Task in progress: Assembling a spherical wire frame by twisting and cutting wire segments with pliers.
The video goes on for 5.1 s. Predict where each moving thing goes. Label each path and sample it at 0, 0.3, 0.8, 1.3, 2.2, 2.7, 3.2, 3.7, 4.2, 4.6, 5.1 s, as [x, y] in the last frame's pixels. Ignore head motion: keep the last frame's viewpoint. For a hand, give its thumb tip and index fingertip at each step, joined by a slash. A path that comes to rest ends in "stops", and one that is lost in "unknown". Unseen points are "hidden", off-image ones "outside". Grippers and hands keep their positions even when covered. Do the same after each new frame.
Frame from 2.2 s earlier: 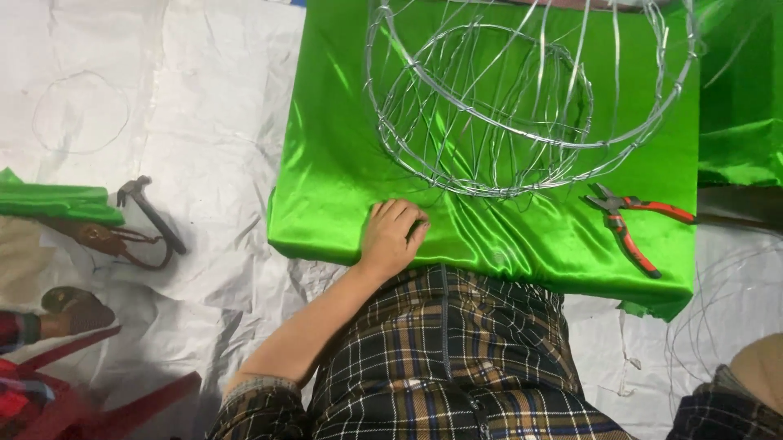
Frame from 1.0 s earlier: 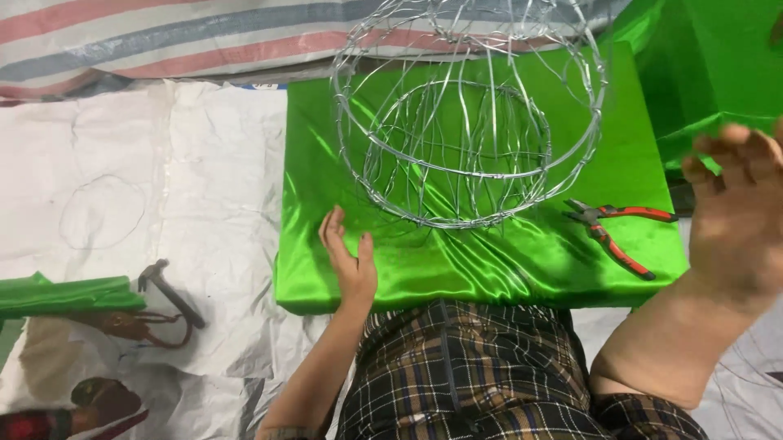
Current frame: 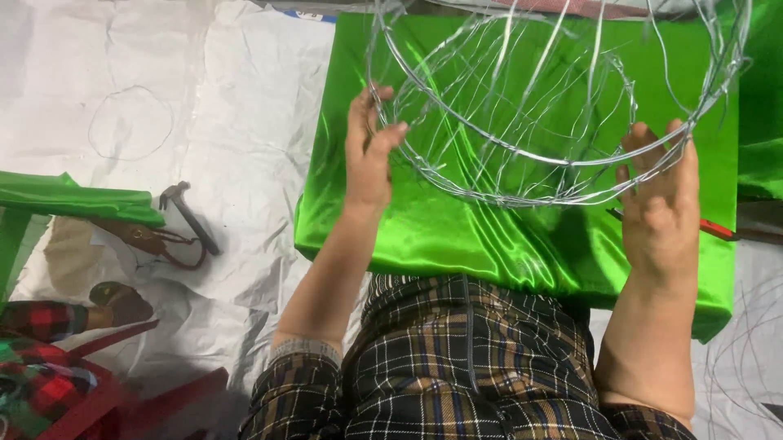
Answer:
spherical silver wire frame: [544, 83] [541, 98] [538, 93] [530, 85] [510, 88] [502, 81] [501, 91] [521, 88] [505, 91] [500, 94] [499, 96]
left hand: [402, 122]/[383, 82] [375, 68]/[371, 37] [391, 101]/[377, 63] [412, 138]/[379, 100] outside [332, 96]/[315, 78] [376, 162]/[370, 141] [371, 60]/[370, 38] [374, 148]/[355, 128] [483, 226]/[483, 208] [481, 198]/[480, 194]
right hand: [650, 207]/[668, 126] [564, 260]/[619, 180] [613, 231]/[639, 160] [664, 168]/[645, 120] [478, 267]/[490, 201] [702, 138]/[702, 112] [710, 128]/[679, 81] [657, 192]/[668, 136] [609, 189]/[627, 169] [569, 177]/[562, 160] [566, 172]/[573, 178]

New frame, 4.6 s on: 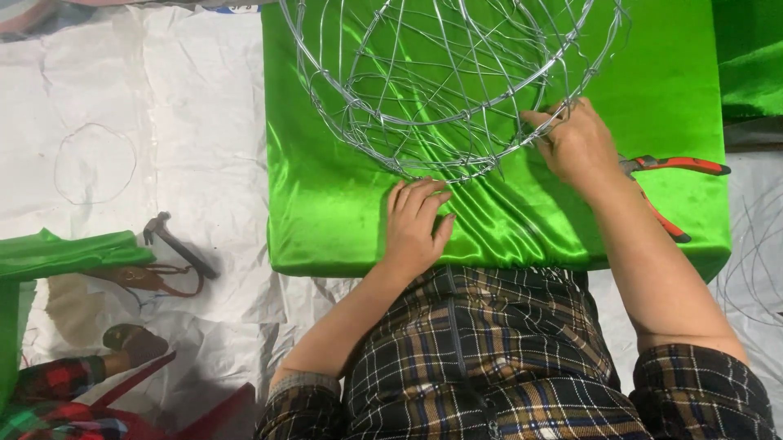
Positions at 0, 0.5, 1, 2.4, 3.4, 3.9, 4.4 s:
spherical silver wire frame: [447, 64] [446, 66] [399, 19] [399, 6] outside [400, 1] [401, 13]
red and black pliers: [648, 178] [648, 178] [642, 184] [561, 105] [594, 104] [545, 150] [536, 149]
left hand: [452, 213]/[449, 194] [446, 182]/[445, 178] [398, 137]/[393, 133] [397, 129]/[393, 124] [422, 117]/[418, 113] [420, 125]/[415, 125] [422, 138]/[418, 137]
right hand: [538, 138]/[526, 121] [532, 134]/[540, 140] [627, 210]/[644, 151] [586, 107]/[573, 51] [609, 127]/[609, 54] [549, 168]/[521, 138] [548, 170]/[525, 132]

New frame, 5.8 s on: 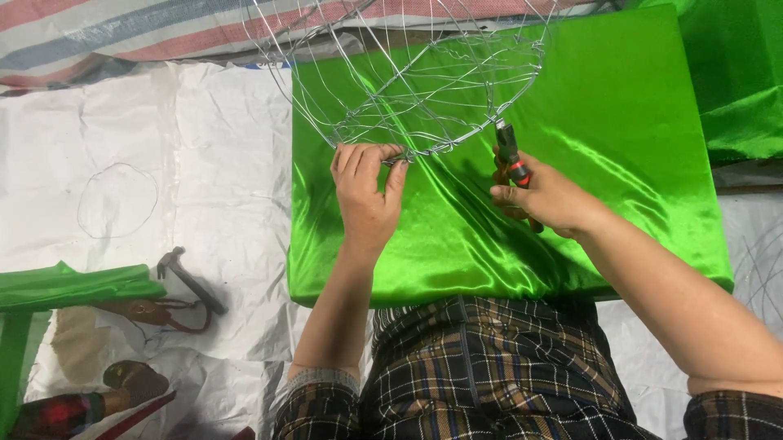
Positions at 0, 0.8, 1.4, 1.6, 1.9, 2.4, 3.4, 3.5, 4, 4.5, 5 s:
spherical silver wire frame: [401, 55] [405, 61] [404, 70] [408, 72] [411, 76] [406, 84] [416, 90] [416, 89] [427, 91] [421, 99] [434, 105]
red and black pliers: [517, 171] [491, 175] [501, 186] [512, 186] [520, 183] [532, 185] [547, 189] [549, 185] [544, 192] [540, 190] [550, 200]
left hand: [403, 158]/[398, 158] [418, 167]/[414, 169] [428, 177]/[423, 177] [434, 182]/[427, 180] [437, 183]/[430, 181] [443, 187]/[437, 188] [459, 193]/[455, 195] [459, 193]/[455, 195] [465, 201]/[461, 203] [461, 201]/[457, 206] [468, 209]/[466, 210]
right hand: [491, 191]/[496, 161] [465, 193]/[465, 177] [477, 201]/[477, 186] [487, 202]/[492, 187] [494, 202]/[502, 187] [507, 199]/[518, 188] [522, 204]/[536, 186] [524, 202]/[539, 181] [519, 202]/[532, 190] [522, 199]/[524, 193] [531, 210]/[536, 217]

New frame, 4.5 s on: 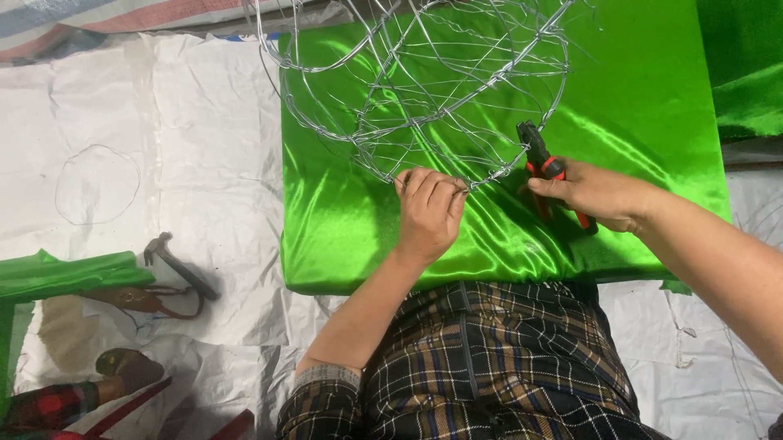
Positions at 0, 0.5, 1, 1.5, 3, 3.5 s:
spherical silver wire frame: [422, 73] [435, 80] [424, 76] [433, 80] [399, 56] [376, 61]
red and black pliers: [547, 172] [556, 183] [556, 180] [557, 180] [529, 175] [526, 188]
left hand: [465, 186]/[461, 191] [472, 194]/[469, 195] [470, 192]/[468, 192] [471, 196]/[470, 197] [414, 179]/[413, 185] [401, 176]/[400, 182]
right hand: [529, 182]/[528, 175] [536, 193]/[540, 200] [539, 193]/[545, 180] [541, 194]/[537, 186] [517, 193]/[517, 164] [512, 217]/[497, 182]

